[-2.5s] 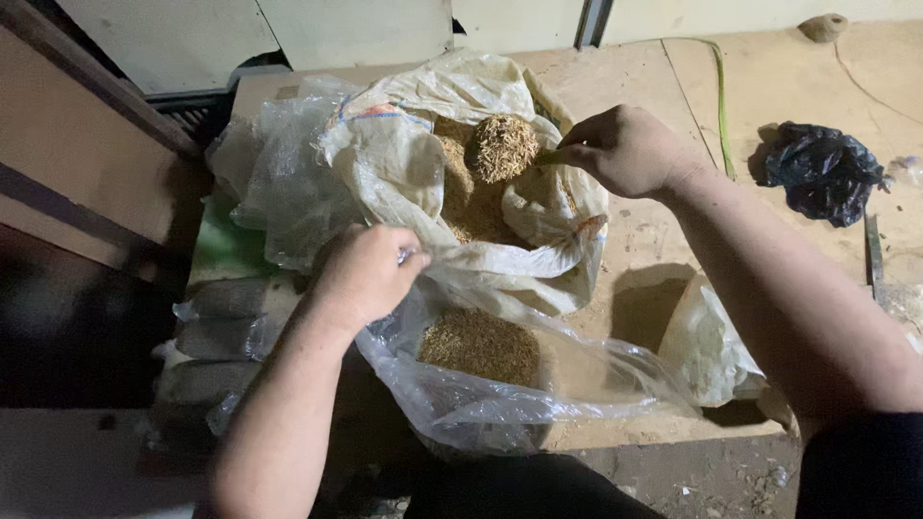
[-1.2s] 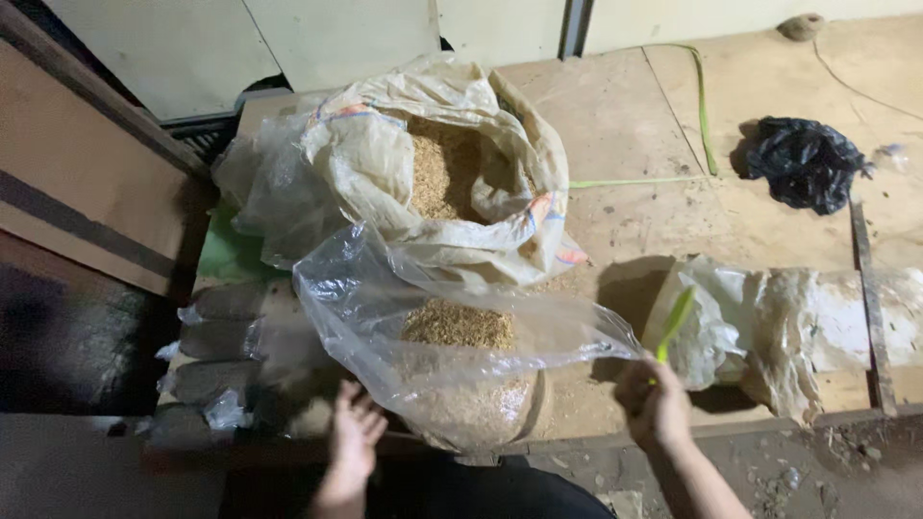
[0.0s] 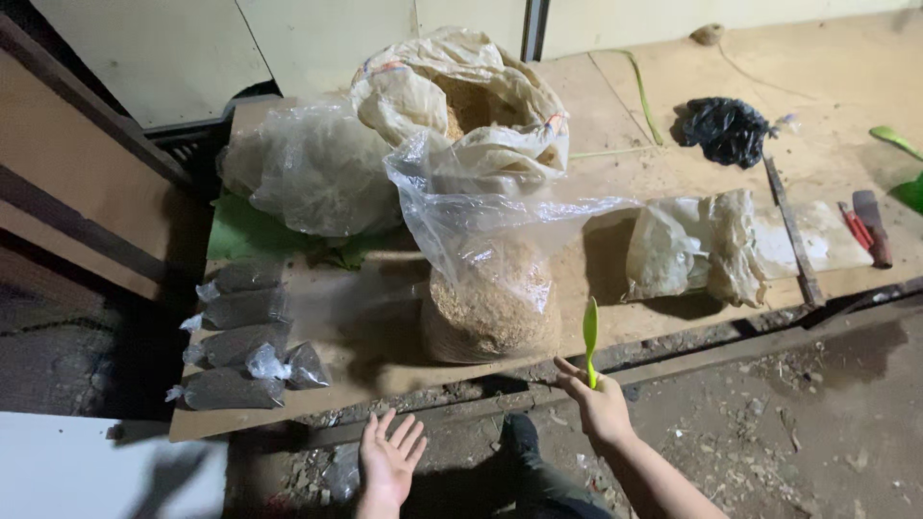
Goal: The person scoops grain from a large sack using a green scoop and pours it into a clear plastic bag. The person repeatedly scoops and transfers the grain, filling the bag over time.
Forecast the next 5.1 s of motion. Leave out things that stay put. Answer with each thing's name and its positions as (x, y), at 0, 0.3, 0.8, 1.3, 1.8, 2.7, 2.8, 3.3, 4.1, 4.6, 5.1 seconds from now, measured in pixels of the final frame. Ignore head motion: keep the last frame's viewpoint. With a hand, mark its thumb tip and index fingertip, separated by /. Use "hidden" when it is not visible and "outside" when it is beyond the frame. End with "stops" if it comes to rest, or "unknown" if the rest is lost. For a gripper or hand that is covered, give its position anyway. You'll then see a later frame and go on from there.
green plastic scoop: (591, 336) (605, 333) (614, 282) (708, 110) (529, 101) (482, 132) (480, 131) (470, 148) (483, 109) (484, 101) (493, 109)
white woven grain sack: (464, 112) (464, 112) (464, 112) (464, 112) (464, 112) (461, 138) (462, 135) (463, 120) (465, 105) stops
clear plastic bag of grain: (487, 281) (487, 281) (487, 281) (487, 281) (487, 281) (487, 281) (487, 281) (487, 281) (487, 281) (489, 277) (485, 256)
left hand: (372, 417)/(395, 410) (392, 399)/(423, 397) (419, 377)/(426, 375) (368, 289)/(380, 285) (350, 168)/(355, 180) (413, 202)/(414, 194) (406, 208)/(412, 200) (412, 186)/(420, 179) (360, 132)/(346, 128) (442, 200)/(442, 198) (432, 158)/(427, 181)
right hand: (570, 378)/(558, 369) (585, 375)/(563, 372) (603, 333)/(600, 339) (699, 168)/(689, 154) (571, 111)/(553, 101) (505, 132)/(500, 122) (504, 134)/(498, 122) (492, 154)/(485, 152) (510, 119)/(508, 115) (517, 102)/(509, 103) (535, 102)/(519, 105)

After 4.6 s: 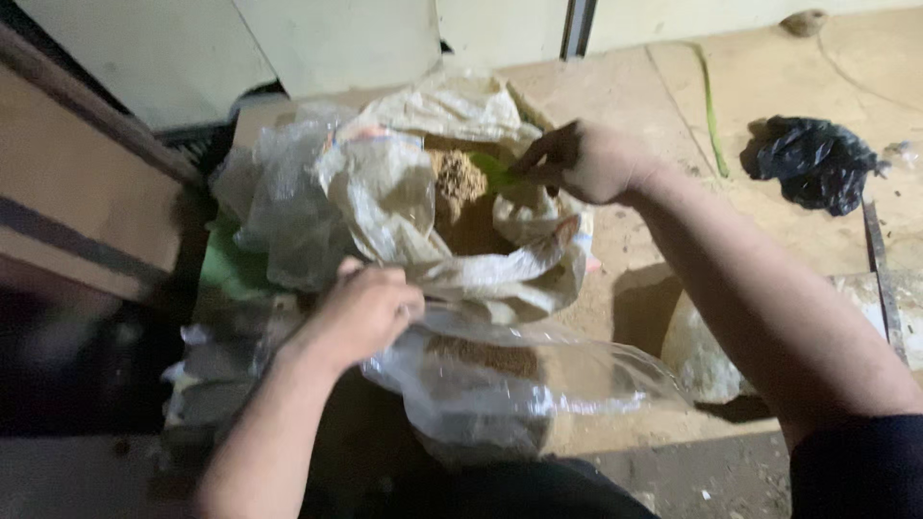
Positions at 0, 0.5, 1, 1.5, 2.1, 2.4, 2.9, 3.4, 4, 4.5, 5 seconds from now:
green plastic scoop: (485, 173) (492, 201) (499, 208) (466, 119) (461, 196) (475, 209) (490, 161) (501, 188) (627, 284) (659, 330) (667, 319)
clear plastic bag of grain: (483, 382) (477, 367) (476, 369) (466, 365) (466, 365) (466, 365) (466, 365) (467, 367) (478, 376) (480, 380) (486, 384)
left hand: (419, 315)/(422, 307) (413, 246)/(407, 272) (397, 246)/(393, 259) (426, 263)/(411, 233) (409, 231)/(408, 217) (392, 235)/(392, 227) (418, 346)/(431, 271) (429, 255)/(419, 260) (385, 272)/(373, 267) (404, 419)/(388, 399) (405, 431)/(392, 411)
right hand: (530, 180)/(519, 175) (551, 198)/(530, 195) (571, 224)/(550, 202) (486, 152)/(490, 151) (479, 202)/(479, 198) (497, 215)/(493, 215) (531, 161)/(507, 158) (541, 181)/(524, 188) (668, 320)/(659, 295) (660, 379)/(650, 387) (661, 368)/(659, 379)

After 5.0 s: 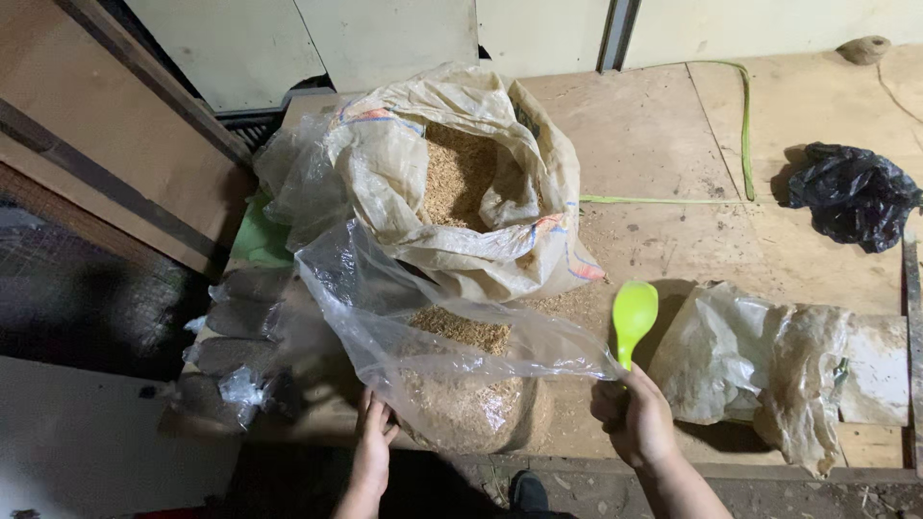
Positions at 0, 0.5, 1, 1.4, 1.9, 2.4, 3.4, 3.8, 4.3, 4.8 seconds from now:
green plastic scoop: (632, 320) (654, 311) (508, 159) (468, 185) (469, 170) (475, 200) (461, 168) (439, 234) (476, 185) (497, 155)
white woven grain sack: (459, 185) (459, 185) (459, 185) (469, 179) (475, 184) (462, 179) (417, 171) (417, 171) (417, 171) (449, 179)
clear plastic bag of grain: (454, 363) (449, 362) (455, 353) (455, 353) (455, 353) (455, 353) (442, 355) (441, 360) (439, 346) (439, 346)
left hand: (375, 395)/(371, 379) (383, 378)/(387, 370) (328, 236)/(340, 236) (405, 216)/(401, 213) (408, 227)/(411, 221) (391, 217)/(386, 203) (389, 224)/(389, 236) (390, 213)/(390, 220) (336, 202)/(338, 208) (399, 226)/(389, 207)
right hand: (619, 368)/(617, 378) (632, 353)/(625, 354) (559, 193)/(561, 180) (484, 182)/(490, 177) (478, 186)/(482, 185) (498, 198)/(497, 190) (491, 175)/(501, 177) (475, 231)/(478, 235) (514, 218)/(532, 218) (504, 181)/(511, 165)

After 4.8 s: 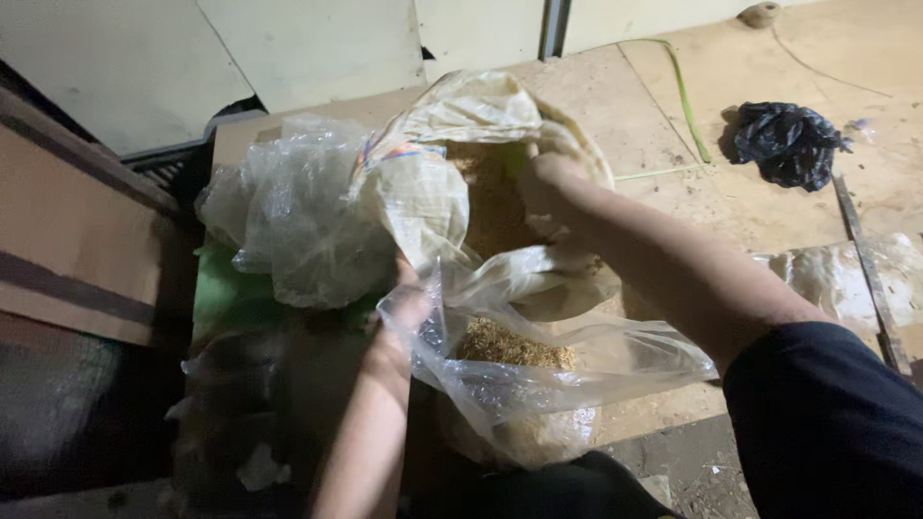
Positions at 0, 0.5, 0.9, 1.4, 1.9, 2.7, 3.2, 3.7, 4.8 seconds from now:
green plastic scoop: (515, 161) (493, 203) (499, 222) (503, 191) (521, 164) (556, 290) (774, 294) (725, 280) (830, 206)
clear plastic bag of grain: (513, 378) (513, 378) (513, 378) (513, 378) (516, 373) (513, 383) (528, 388) (533, 384) (566, 380)
left hand: (438, 255)/(410, 235) (445, 252)/(436, 236) (441, 254)/(439, 243) (373, 224)/(332, 202) (495, 292)/(486, 281) (484, 232)/(477, 238) (341, 399)/(334, 377) (430, 440)/(424, 410) (415, 412)/(426, 402)
right hand: (528, 187)/(528, 170) (529, 220)/(508, 202) (526, 223)/(511, 218) (544, 197)/(527, 190) (558, 176)/(542, 170) (619, 288)/(607, 272) (759, 346)/(745, 344) (721, 337)/(685, 298) (743, 260)/(747, 236)

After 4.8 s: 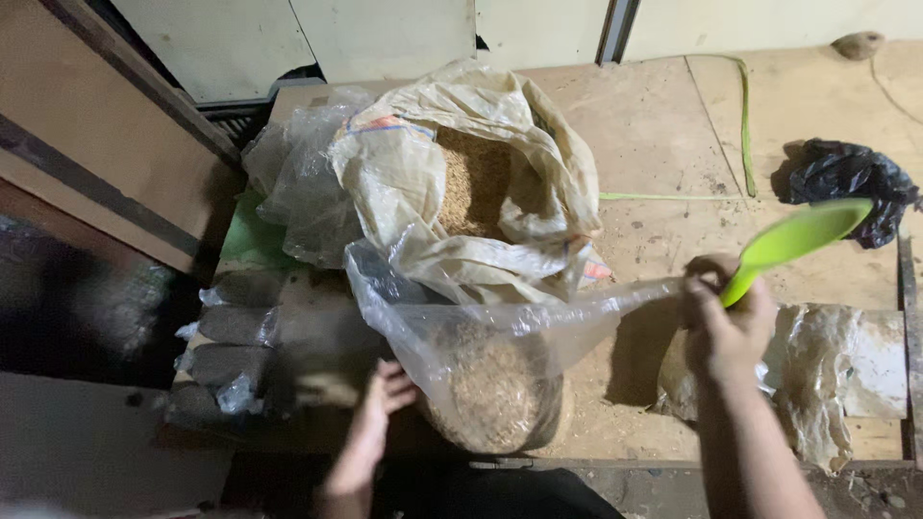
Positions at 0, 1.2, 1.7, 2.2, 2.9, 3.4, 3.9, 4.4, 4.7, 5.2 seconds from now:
green plastic scoop: (790, 242) (469, 201) (461, 219) (486, 184) (507, 174) (496, 190) (485, 227) (478, 173) (482, 179) (489, 187)
white woven grain sack: (469, 185) (473, 181) (468, 187) (440, 171) (440, 171) (440, 171) (440, 171) (459, 185) (476, 189) (491, 191)
clear plastic bag of grain: (487, 363) (467, 348) (467, 348) (467, 348) (467, 348) (473, 349) (463, 346) (471, 350) stops
left hand: (377, 370)/(397, 366) (396, 225)/(406, 224) (388, 218)/(402, 220) (364, 208)/(313, 164) (423, 296)/(426, 236) (441, 226)/(418, 235) (422, 260)/(409, 252) (389, 241)/(365, 226) (400, 280)/(422, 263) (435, 264)/(451, 263)
right hand: (692, 284)/(702, 261) (484, 213)/(487, 213) (469, 230)/(475, 237) (520, 192)/(514, 189) (564, 191)/(526, 179) (546, 200)/(521, 198) (541, 228)/(539, 221) (488, 174)/(498, 181) (498, 148)/(508, 150) (509, 210)/(514, 210)

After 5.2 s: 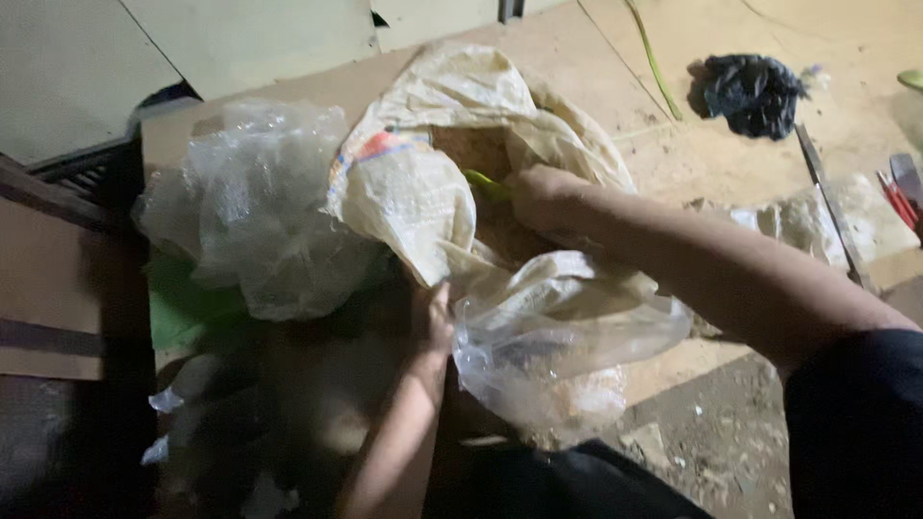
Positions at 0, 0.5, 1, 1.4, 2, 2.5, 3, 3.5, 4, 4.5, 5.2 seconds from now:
green plastic scoop: (486, 183) (496, 209) (509, 172) (539, 148) (562, 158) (618, 242) (740, 230) (786, 164) (582, 181) (474, 158) (478, 213)
white woven grain sack: (483, 187) (482, 187) (509, 184) (509, 184) (509, 184) (509, 184) (509, 184) (509, 184) (509, 184) (486, 182) (486, 184)
left hand: (445, 283)/(456, 277) (451, 279)/(439, 261) (470, 303)/(442, 275) (526, 314)/(549, 300) (541, 264)/(524, 270) (521, 212)/(511, 222) (599, 282)/(588, 284) (679, 469)/(683, 438) (534, 343)/(510, 298) (423, 252)/(350, 188) (419, 248)/(373, 203)
right hand: (518, 203)/(519, 202) (523, 213)/(515, 214) (560, 174)/(540, 175) (596, 145)/(572, 155) (633, 145)/(601, 159) (671, 233)/(641, 226) (772, 273)/(763, 258) (793, 233)/(784, 223) (644, 180)/(598, 166) (506, 180)/(485, 174) (517, 223)/(517, 220)

